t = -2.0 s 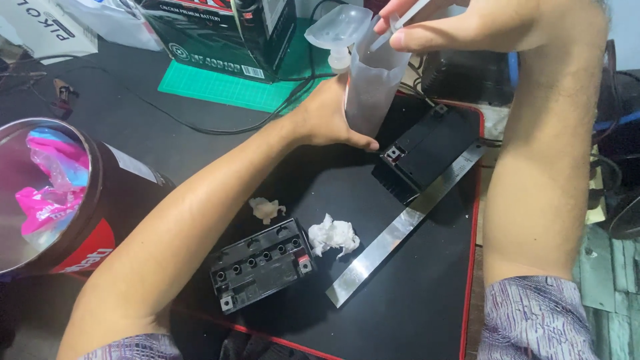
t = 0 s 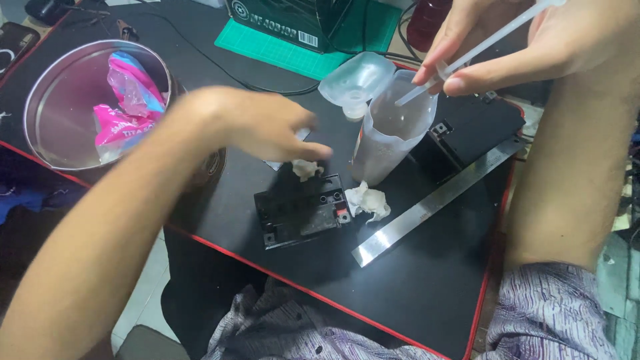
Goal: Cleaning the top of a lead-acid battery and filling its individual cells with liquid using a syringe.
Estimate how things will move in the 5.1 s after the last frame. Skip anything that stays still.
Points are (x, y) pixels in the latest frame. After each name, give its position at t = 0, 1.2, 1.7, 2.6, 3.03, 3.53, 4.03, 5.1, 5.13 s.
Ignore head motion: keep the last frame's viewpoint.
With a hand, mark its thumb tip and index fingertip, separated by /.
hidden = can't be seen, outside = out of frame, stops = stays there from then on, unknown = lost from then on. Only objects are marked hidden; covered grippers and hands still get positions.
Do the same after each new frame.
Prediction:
clear plastic syringe: (455, 68) (482, 67) (492, 48) (487, 66) (475, 61) (440, 90) (464, 68) hidden hidden
small black lead-acid battery with six open cells: (303, 211) (303, 211) (303, 211) (303, 211) (303, 211) (303, 211) (303, 211) (302, 224) (303, 224)
left hand: (331, 155)/(299, 145) (438, 58)/(458, 65) (455, 55)/(490, 22) (425, 71)/(471, 67) (436, 62)/(461, 65) (368, 179)/(338, 116) (306, 295)/(268, 174) (300, 263)/(282, 206) (300, 263)/(282, 205)
right hand: (588, 92)/(571, 66) (432, 104)/(452, 80) (445, 106)/(435, 87) (433, 122)/(446, 70) (426, 122)/(439, 86) (430, 120)/(404, 99) (443, 100)/(424, 85) unknown

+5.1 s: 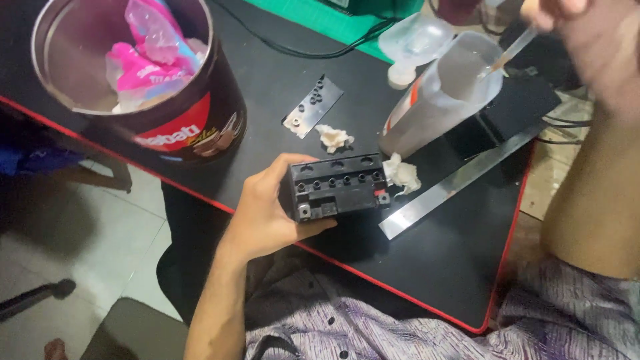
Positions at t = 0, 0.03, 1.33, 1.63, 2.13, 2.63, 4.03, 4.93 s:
clear plastic syringe: hidden hidden (433, 126) (434, 121) (414, 123) (406, 130) (383, 136) (385, 133)

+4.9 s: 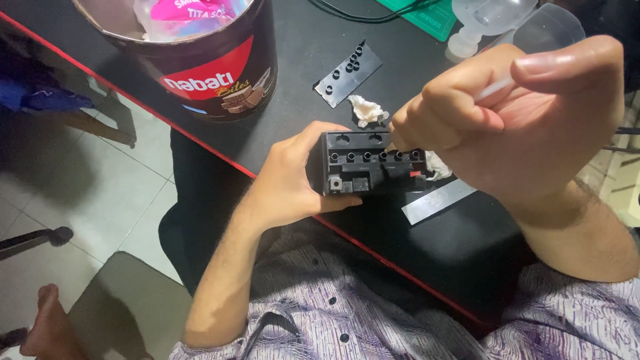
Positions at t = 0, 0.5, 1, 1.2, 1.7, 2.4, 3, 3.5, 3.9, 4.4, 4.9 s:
clear plastic syringe: (482, 94) (449, 100) (446, 102) (454, 100) (415, 105) (411, 112) (377, 112) (501, 79) (565, 62) outside outside
small black lead-acid battery with six open cells: (371, 164) (371, 165) (371, 165) (371, 164) (369, 166) (370, 167) (369, 169) (367, 171) (393, 180) stops
left hand: (359, 203)/(351, 137) (360, 203)/(349, 135) (360, 203)/(349, 135) (360, 203)/(349, 136) (359, 203)/(346, 135) (359, 205)/(346, 137) (357, 207)/(345, 138) (357, 208)/(344, 137) (354, 207)/(334, 84) outside outside
right hand: (528, 67)/(502, 106) (472, 84)/(466, 111) (466, 87)/(467, 115) (478, 87)/(472, 110) (428, 94)/(438, 116) (437, 98)/(439, 123) (391, 102)/(391, 128) (378, 118)/(367, 118) (638, 33)/(629, 40) outside (582, 90)/outside

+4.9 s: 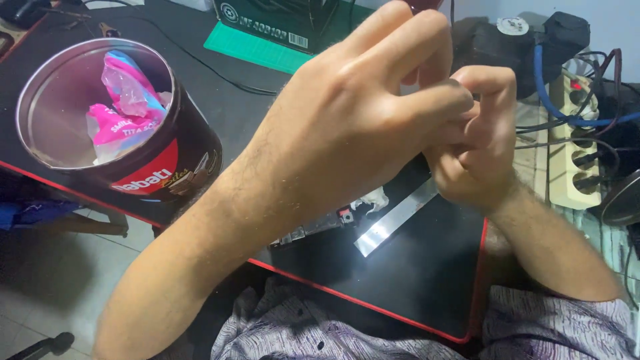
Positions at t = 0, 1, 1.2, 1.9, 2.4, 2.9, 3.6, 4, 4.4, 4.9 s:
clear plastic syringe: (470, 106) hidden hidden hidden hidden hidden (454, 121) (467, 131) (442, 125) (443, 130)
left hand: (434, 92)/(436, 115) (413, 93)/(415, 118) (413, 95)/(415, 118) (436, 90)/(427, 115) (452, 76)/(448, 106) (436, 74)/(425, 116) (425, 76)/(430, 114) (432, 92)/(463, 94) (421, 93)/(419, 113) (410, 93)/(430, 120)
right hand: (425, 126)/(455, 96) (415, 120)/(447, 108) (417, 118)/(451, 108) (430, 112)/(453, 103) (422, 133)/(446, 98) (417, 114)/(441, 136) (426, 107)/(460, 147) (423, 110)/(454, 147) (408, 116)/(426, 117) (417, 115)/(430, 125)

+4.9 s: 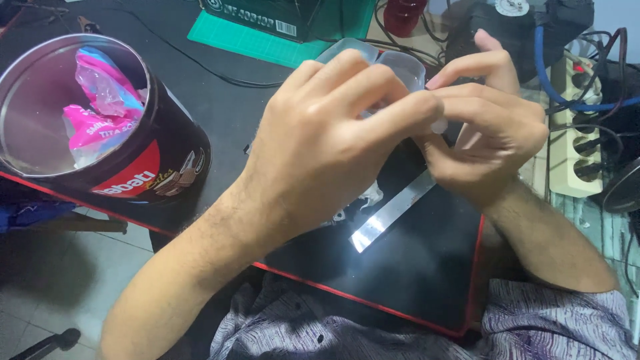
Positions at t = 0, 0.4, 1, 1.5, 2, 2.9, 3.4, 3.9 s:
clear plastic syringe: (436, 124) (434, 135) (411, 117) (437, 123) (457, 125) (470, 118) (470, 97) (462, 91)
left hand: (398, 85)/(420, 114) (413, 90)/(422, 122) (342, 76)/(401, 61) (425, 104)/(423, 125) (444, 112)/(448, 113) (456, 99)/(453, 110) (448, 89)/(443, 92) (430, 80)/(461, 66)
right hand: (409, 107)/(423, 118) (414, 122)/(417, 109) (399, 117)/(397, 111) (419, 125)/(414, 123) (412, 115)/(427, 130) (427, 116)/(429, 122) (420, 111)/(437, 104) (430, 105)/(441, 67)

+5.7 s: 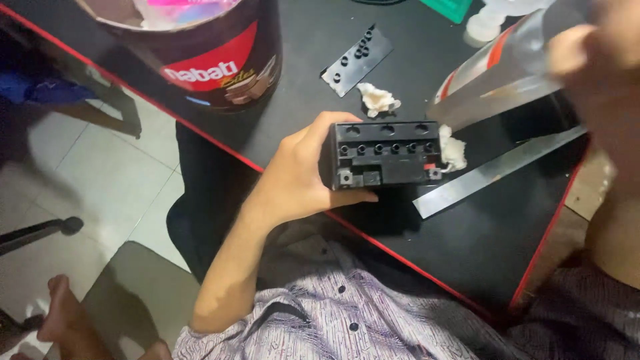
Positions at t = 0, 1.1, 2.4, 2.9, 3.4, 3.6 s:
clear plastic syringe: hidden (416, 82) (423, 79) (475, 76) (451, 84) (455, 85)

